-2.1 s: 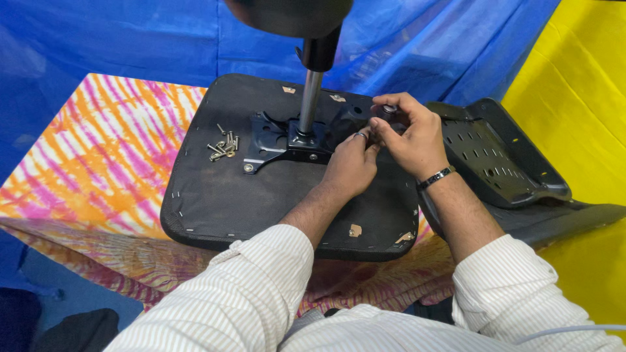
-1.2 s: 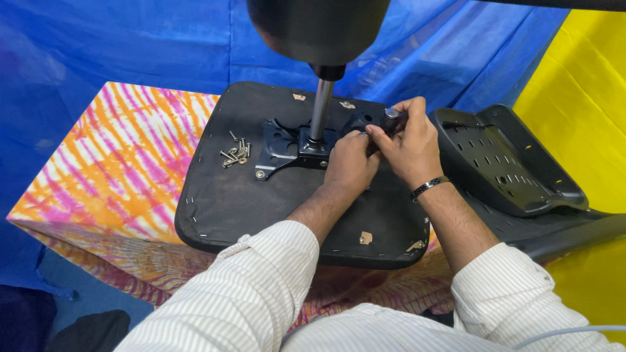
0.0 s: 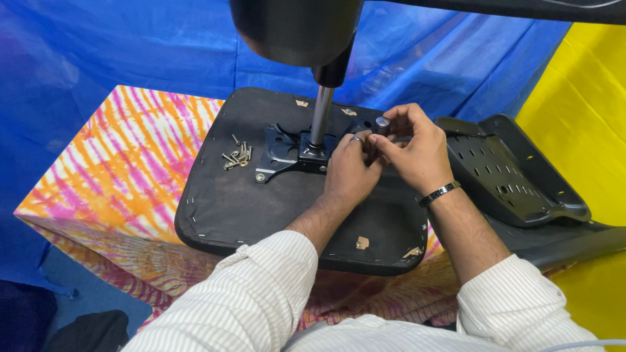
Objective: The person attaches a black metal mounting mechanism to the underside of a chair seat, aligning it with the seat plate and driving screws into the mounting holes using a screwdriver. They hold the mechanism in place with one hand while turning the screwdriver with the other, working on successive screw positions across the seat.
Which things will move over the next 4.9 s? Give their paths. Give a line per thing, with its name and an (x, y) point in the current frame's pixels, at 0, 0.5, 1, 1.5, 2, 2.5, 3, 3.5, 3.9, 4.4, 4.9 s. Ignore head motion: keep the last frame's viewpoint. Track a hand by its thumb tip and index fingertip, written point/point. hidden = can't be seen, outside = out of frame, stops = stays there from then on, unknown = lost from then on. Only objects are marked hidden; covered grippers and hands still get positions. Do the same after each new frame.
right hand: (375, 137)/(389, 118) (378, 130)/(399, 117) (380, 132)/(384, 106) (374, 133)/(388, 115) (378, 144)/(378, 117) (391, 135)/(390, 114) (381, 140)/(386, 117) (377, 140)/(392, 120) (384, 136)/(390, 108) (383, 135)/(384, 109) (395, 122)/(392, 96)

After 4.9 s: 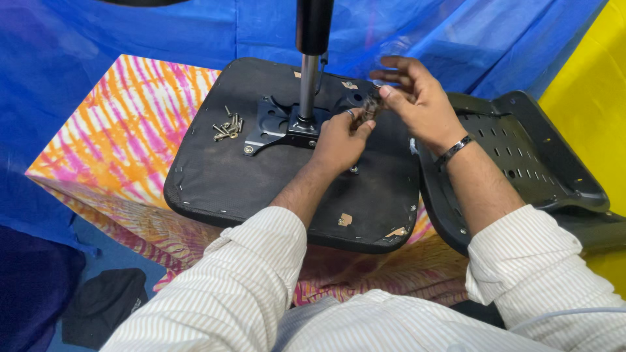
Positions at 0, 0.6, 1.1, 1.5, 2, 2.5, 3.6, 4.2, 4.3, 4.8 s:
dark-handled screwdriver with silver cap: (370, 110) (373, 110) (371, 114) (370, 114) (380, 120) (384, 118) (379, 115) (371, 110) (372, 113) (370, 116)
left hand: (373, 123)/(367, 111) (376, 124)/(372, 107) (376, 133)/(373, 115) (375, 135)/(368, 126) (391, 132)/(373, 104) (418, 140)/(382, 98) (391, 122)/(377, 108) (380, 123)/(365, 103) (380, 128)/(366, 107) (377, 129)/(367, 111)
right hand: (385, 92)/(384, 65) (379, 105)/(383, 74) (369, 110)/(367, 81) (363, 111)/(367, 77) (366, 104)/(380, 94) (369, 88)/(388, 92) (371, 93)/(403, 105) (494, 42)/(450, 33) (516, 46)/(482, 42) (518, 67)/(492, 33)

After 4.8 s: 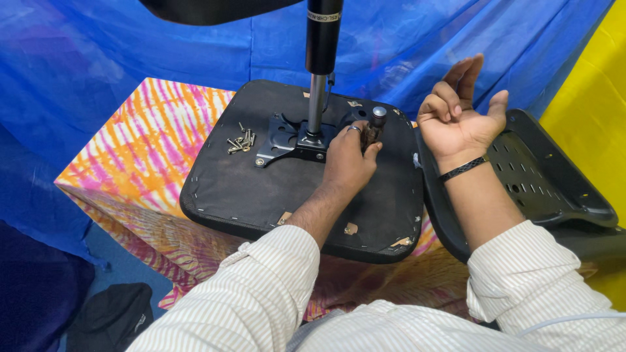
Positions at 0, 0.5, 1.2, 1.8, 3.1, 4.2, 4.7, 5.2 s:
dark-handled screwdriver with silver cap: (371, 133) (375, 134) (371, 126) (367, 129) (370, 125) (384, 136) (375, 133) (377, 136)
left hand: (378, 145)/(368, 129) (387, 144)/(371, 126) (372, 134)/(373, 107) (370, 131)/(366, 105) (375, 138)/(370, 129) (385, 151)/(377, 133) (381, 148)/(373, 130) (381, 152)/(369, 136)
right hand: (510, 86)/(482, 56) (372, 119)/(371, 107) (370, 119)/(379, 104) (367, 123)/(375, 112) (372, 118)/(379, 101) (380, 122)/(387, 112) (377, 110)/(377, 107) (556, 38)/(503, 49)

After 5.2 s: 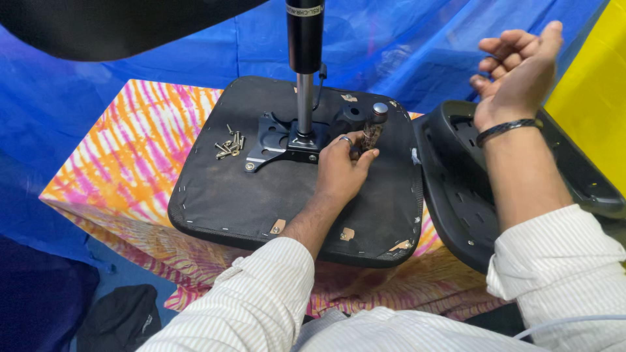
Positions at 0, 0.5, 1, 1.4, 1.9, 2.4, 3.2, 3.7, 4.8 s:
dark-handled screwdriver with silver cap: (371, 134) (368, 133) (378, 130) (373, 136) (361, 131) (359, 131) (374, 135) (377, 137) (387, 140)
left hand: (375, 152)/(363, 134) (379, 150)/(365, 132) (378, 148)/(365, 126) (383, 156)/(360, 121) (369, 144)/(361, 127) (370, 140)/(361, 127) (376, 154)/(371, 132) (379, 152)/(364, 118) (389, 169)/(373, 123)
right hand: (565, 18)/(504, 33) (360, 133)/(368, 109) (367, 123)/(374, 100) (356, 130)/(368, 113) (361, 129)/(367, 114) (515, 95)/(488, 86) (434, 90)/(407, 84) (361, 126)/(374, 110) (377, 103)/(378, 117)

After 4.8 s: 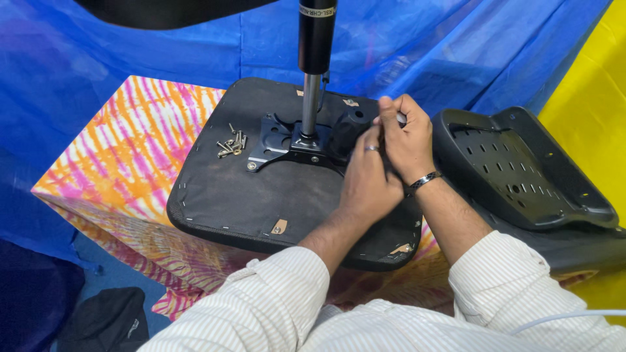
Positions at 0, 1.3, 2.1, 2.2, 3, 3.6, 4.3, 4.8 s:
dark-handled screwdriver with silver cap: (389, 139) (377, 126) (373, 133) (373, 132) (374, 137) (376, 130) stops
left hand: (391, 168)/(377, 121) (377, 135)/(373, 119) (382, 142)/(374, 124) (379, 143)/(372, 134) (376, 153)/(377, 137) (383, 147)/(373, 128) (373, 145)/(365, 112) (375, 147)/(369, 120)
right hand: (381, 103)/(381, 117) (389, 120)/(371, 100) (367, 115)/(380, 110) (378, 125)/(375, 107) (382, 128)/(388, 109) (381, 117)/(394, 101) (499, 52)/(433, 82) (496, 51)/(449, 68)

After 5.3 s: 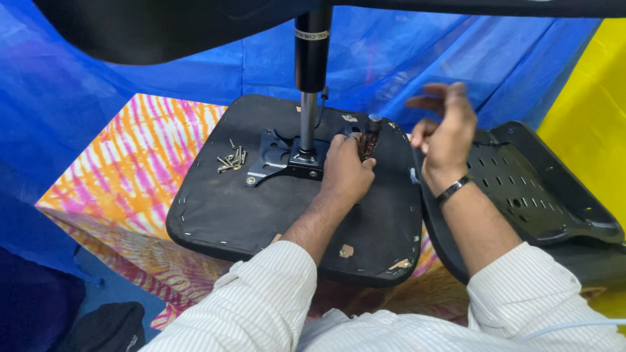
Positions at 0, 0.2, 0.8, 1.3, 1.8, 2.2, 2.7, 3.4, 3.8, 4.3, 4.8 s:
dark-handled screwdriver with silver cap: (369, 142) (371, 142) (363, 145) (361, 143) (365, 142) (365, 142) (373, 145) (384, 143) (373, 144) (381, 155) (371, 144)
left hand: (372, 160)/(362, 138) (371, 165)/(361, 143) (365, 167)/(358, 150) (365, 167)/(355, 154) (368, 167)/(359, 156) (364, 165)/(359, 152) (379, 162)/(363, 133) (381, 161)/(372, 147) (376, 160)/(365, 143) (381, 164)/(373, 144) (359, 145)/(363, 135)
right hand: (463, 91)/(425, 100) (470, 80)/(414, 112) (470, 87)/(423, 115) (451, 91)/(407, 106) (459, 83)/(412, 120) (394, 128)/(386, 110) (376, 134)/(381, 120) (373, 131)/(384, 110) (377, 126)/(373, 118) (369, 128)/(380, 138) (375, 127)/(379, 126)

